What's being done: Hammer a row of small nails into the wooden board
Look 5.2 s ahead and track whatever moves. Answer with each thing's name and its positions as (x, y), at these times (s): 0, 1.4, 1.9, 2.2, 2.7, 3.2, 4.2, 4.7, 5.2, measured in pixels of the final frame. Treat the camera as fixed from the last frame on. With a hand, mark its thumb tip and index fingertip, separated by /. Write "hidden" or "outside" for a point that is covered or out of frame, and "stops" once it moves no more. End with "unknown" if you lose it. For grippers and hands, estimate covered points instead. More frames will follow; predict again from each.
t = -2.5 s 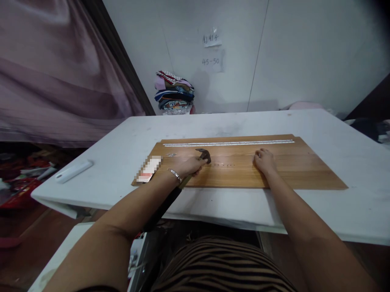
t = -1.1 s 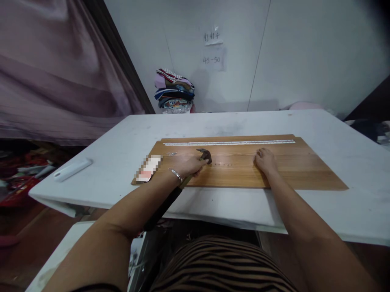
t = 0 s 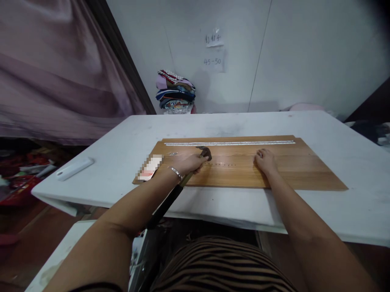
claw hammer with black and yellow handle: (205, 153) (205, 155) (206, 154) (204, 152) (222, 164) (231, 163) (219, 156) stops
left hand: (210, 158)/(204, 164) (209, 159)/(204, 166) (212, 159)/(205, 166) (211, 155)/(207, 160) (221, 143)/(222, 148) (230, 145)/(231, 149) (198, 159)/(198, 159) stops
right hand: (258, 155)/(255, 156) (258, 156)/(254, 157) (258, 156)/(254, 156) (255, 150)/(253, 146) (219, 151)/(223, 143) (215, 149)/(215, 149) (218, 161)/(217, 163) stops

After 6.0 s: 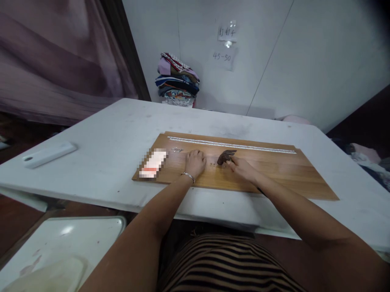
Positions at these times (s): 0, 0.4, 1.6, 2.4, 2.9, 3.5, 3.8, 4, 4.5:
left hand: (204, 158)/(204, 157) (204, 158)/(203, 158) (173, 150)/(173, 152) (175, 148)/(174, 148) (173, 147)/(173, 147) (185, 154)/(188, 154) (198, 163)/(198, 166) (203, 165)/(203, 166) (204, 165)/(205, 165)

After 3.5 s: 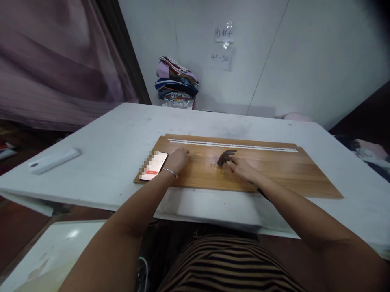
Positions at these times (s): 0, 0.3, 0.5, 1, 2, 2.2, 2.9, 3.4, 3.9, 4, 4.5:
left hand: (186, 155)/(189, 155) (198, 164)/(199, 168) (204, 166)/(204, 168) stops

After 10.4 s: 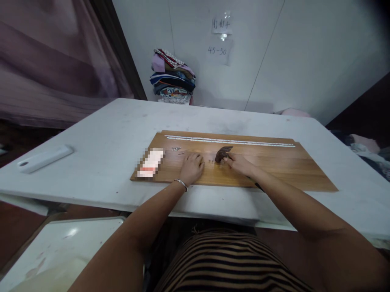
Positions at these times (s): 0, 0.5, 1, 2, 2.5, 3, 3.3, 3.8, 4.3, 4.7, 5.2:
claw hammer with black and yellow handle: (223, 153) (223, 153) (223, 153) (223, 152) (224, 153) (226, 152) (226, 151) (228, 152) (240, 154) (249, 160) (251, 165)
small metal nail: hidden hidden hidden hidden hidden hidden hidden hidden (210, 159) (220, 158) (221, 160)
left hand: (202, 163)/(204, 162) (202, 163)/(204, 162) (202, 163)/(204, 162) (202, 163)/(203, 162) (202, 163)/(203, 163) (182, 153)/(184, 153) unknown
right hand: (223, 159)/(223, 162) (223, 159)/(222, 161) (223, 158)/(222, 161) (223, 158)/(222, 161) (224, 159)/(224, 163) (226, 158)/(226, 163) (227, 157)/(225, 161) (229, 158)/(229, 162) (236, 155)/(238, 160) (244, 161)/(245, 166) (247, 166)/(248, 173)

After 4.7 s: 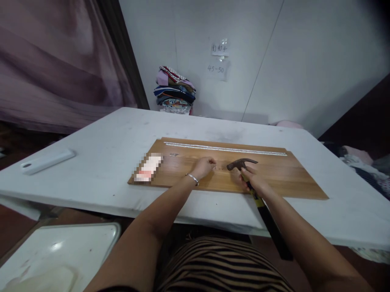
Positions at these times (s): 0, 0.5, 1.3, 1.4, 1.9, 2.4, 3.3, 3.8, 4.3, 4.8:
claw hammer with black and yellow handle: (243, 167) (245, 172) (241, 168) (240, 167) (228, 153) (223, 158) stops
left hand: (214, 166)/(216, 166) (213, 167)/(216, 167) (212, 167)/(217, 159) (213, 168)/(217, 158) (195, 159)/(196, 159) (195, 162)/(195, 165) stops
right hand: (238, 167)/(239, 173) (240, 173)/(242, 179) (237, 169)/(239, 176) (236, 168)/(238, 175) (228, 158)/(230, 166) (224, 163)/(226, 170) (224, 163)/(225, 169) stops

